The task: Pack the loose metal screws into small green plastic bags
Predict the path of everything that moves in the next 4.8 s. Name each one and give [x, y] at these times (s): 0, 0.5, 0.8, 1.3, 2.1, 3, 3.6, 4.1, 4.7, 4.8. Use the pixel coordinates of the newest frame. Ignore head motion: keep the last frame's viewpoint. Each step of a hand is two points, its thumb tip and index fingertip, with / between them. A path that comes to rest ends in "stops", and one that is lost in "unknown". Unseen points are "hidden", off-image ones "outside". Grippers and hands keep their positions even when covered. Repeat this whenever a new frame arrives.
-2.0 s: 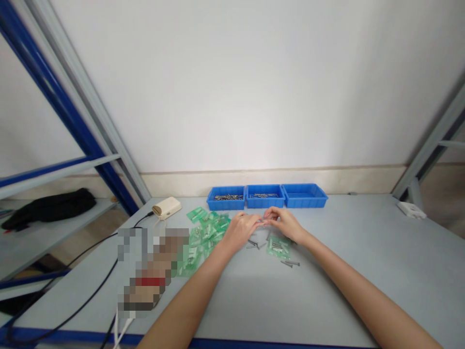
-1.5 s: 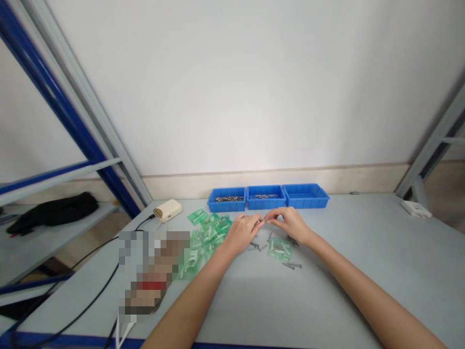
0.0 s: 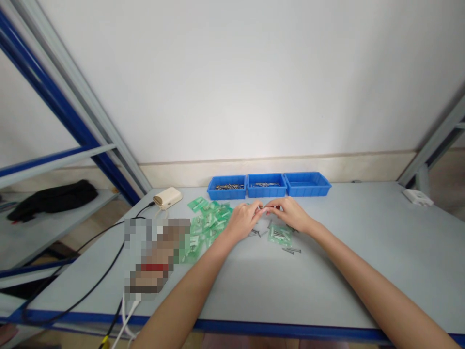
metal screw: [264, 207] [257, 198] hidden hidden hidden hidden hidden hidden hidden hidden
left hand: [265, 209]/[262, 210] [252, 196]/[250, 218] [242, 190]/[244, 212] [269, 217]/[262, 216] [271, 214]/[267, 211] [271, 216]/[267, 215] [272, 218]/[267, 212] [271, 214]/[264, 219] [242, 192]/[241, 206] [246, 194]/[244, 207]
right hand: [265, 209]/[265, 214] [263, 198]/[261, 199] [271, 182]/[267, 176] [272, 219]/[272, 220] [274, 212]/[271, 214] [274, 213]/[273, 214] [273, 213]/[273, 219] [270, 218]/[269, 217] [258, 211]/[259, 208] [258, 221]/[260, 219]

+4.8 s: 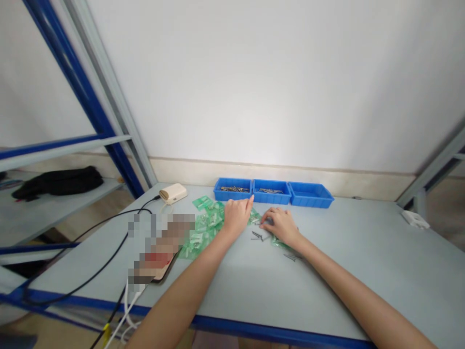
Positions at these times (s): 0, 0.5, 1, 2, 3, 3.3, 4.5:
metal screw: [259, 225] [272, 213] [266, 213] [269, 215] [282, 191] hidden hidden
metal screw: hidden hidden hidden hidden [299, 230] [299, 230] [276, 221]
left hand: [253, 198]/[249, 211] [270, 221]/[268, 217] [266, 212]/[263, 215] [269, 215]/[264, 221] [265, 210]/[261, 219] [268, 215]/[263, 223] [270, 222]/[269, 222]
right hand: [261, 226]/[262, 224] [274, 214]/[274, 216] [269, 216]/[267, 216] [272, 221]/[270, 218] [284, 192]/[290, 196] [303, 228]/[306, 231] [280, 222]/[278, 225]

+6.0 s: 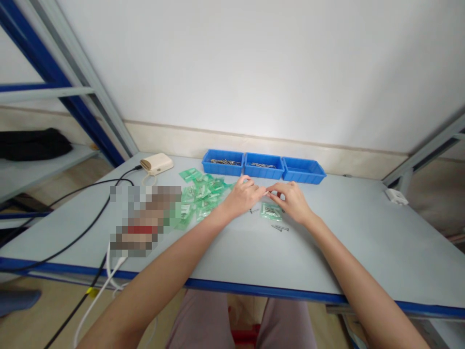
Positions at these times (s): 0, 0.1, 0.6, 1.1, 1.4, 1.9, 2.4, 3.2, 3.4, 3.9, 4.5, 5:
metal screw: [267, 191] [266, 192] [268, 158] hidden hidden hidden hidden hidden hidden hidden hidden hidden
metal screw: hidden hidden [284, 207] [284, 207] [284, 207] [284, 207] [282, 209] [270, 196] [268, 191] [267, 191] [267, 194] [267, 196]
left hand: [264, 192]/[261, 193] [265, 191]/[259, 193] [252, 177]/[246, 189] [258, 185]/[249, 193] [255, 185]/[246, 192] [257, 186]/[248, 193] [255, 186]/[246, 193] [259, 192]/[251, 196] [262, 196]/[260, 190] [265, 193]/[260, 198] [266, 194]/[261, 198] [267, 197]/[261, 199]
right hand: [267, 195]/[265, 193] [265, 196]/[264, 195] [273, 153]/[270, 152] [307, 217]/[297, 214] [301, 215]/[291, 207] [307, 212]/[310, 218] [287, 209]/[286, 211] [274, 194]/[275, 195] [272, 188]/[271, 190] [268, 193]/[265, 192] [268, 195]/[269, 188] [270, 196]/[268, 198]

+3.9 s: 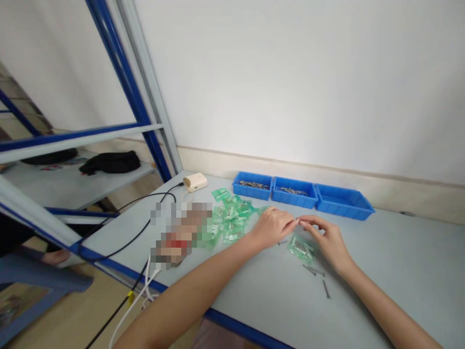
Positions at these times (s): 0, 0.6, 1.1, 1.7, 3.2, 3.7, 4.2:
metal screw: [299, 221] [299, 224] [299, 227] [300, 224] [270, 192] [274, 194] [276, 199]
left hand: [297, 223]/[291, 227] [297, 223]/[292, 227] [300, 227]/[292, 228] [300, 225]/[292, 230] [272, 194]/[271, 190] [275, 198]/[275, 192] [276, 201]/[278, 197]

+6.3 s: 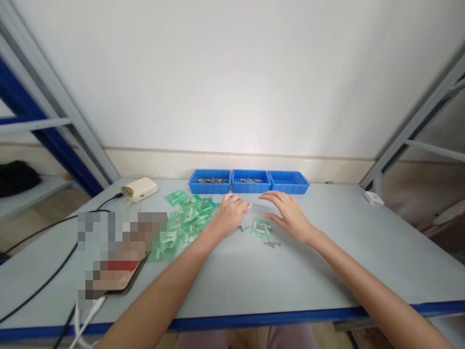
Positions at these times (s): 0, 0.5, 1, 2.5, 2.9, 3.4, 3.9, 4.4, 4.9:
metal screw: [275, 243] [275, 243] [275, 243] [275, 243] [275, 243] [275, 243] [275, 243] [275, 243] [277, 224]
left hand: [249, 207]/[246, 210] [256, 212]/[254, 214] [259, 216]/[255, 214] [257, 211]/[254, 213] [255, 211]/[252, 214] [255, 212]/[249, 219] [233, 192]/[235, 204] [240, 196]/[238, 207] [251, 206]/[249, 201]
right hand: [265, 213]/[259, 202] [259, 212]/[259, 218] [262, 210]/[259, 210] [258, 213]/[255, 212] [260, 212]/[254, 212] [256, 216]/[254, 217] [250, 166]/[249, 165] [278, 247]/[276, 237] [279, 224]/[278, 226]

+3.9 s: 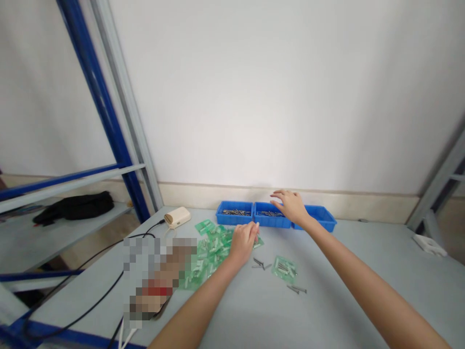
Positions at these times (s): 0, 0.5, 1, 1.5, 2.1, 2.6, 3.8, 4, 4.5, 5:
metal screw: [300, 289] [300, 289] [303, 262] [275, 238] [280, 241] [281, 238] [279, 242] stops
left hand: [258, 224]/[259, 236] [264, 228]/[262, 240] [274, 240]/[273, 234] [273, 241]/[270, 241] [277, 244]/[274, 245] [276, 242]/[277, 240] [276, 243]/[272, 248] [278, 245]/[276, 243] [276, 245]/[273, 247] [277, 246]/[274, 247]
right hand: [273, 199]/[272, 197] [307, 292]/[304, 280] [305, 263]/[304, 266] [273, 236]/[275, 237] [280, 244]/[278, 244] [283, 244]/[278, 241] [280, 248]/[275, 245] stops

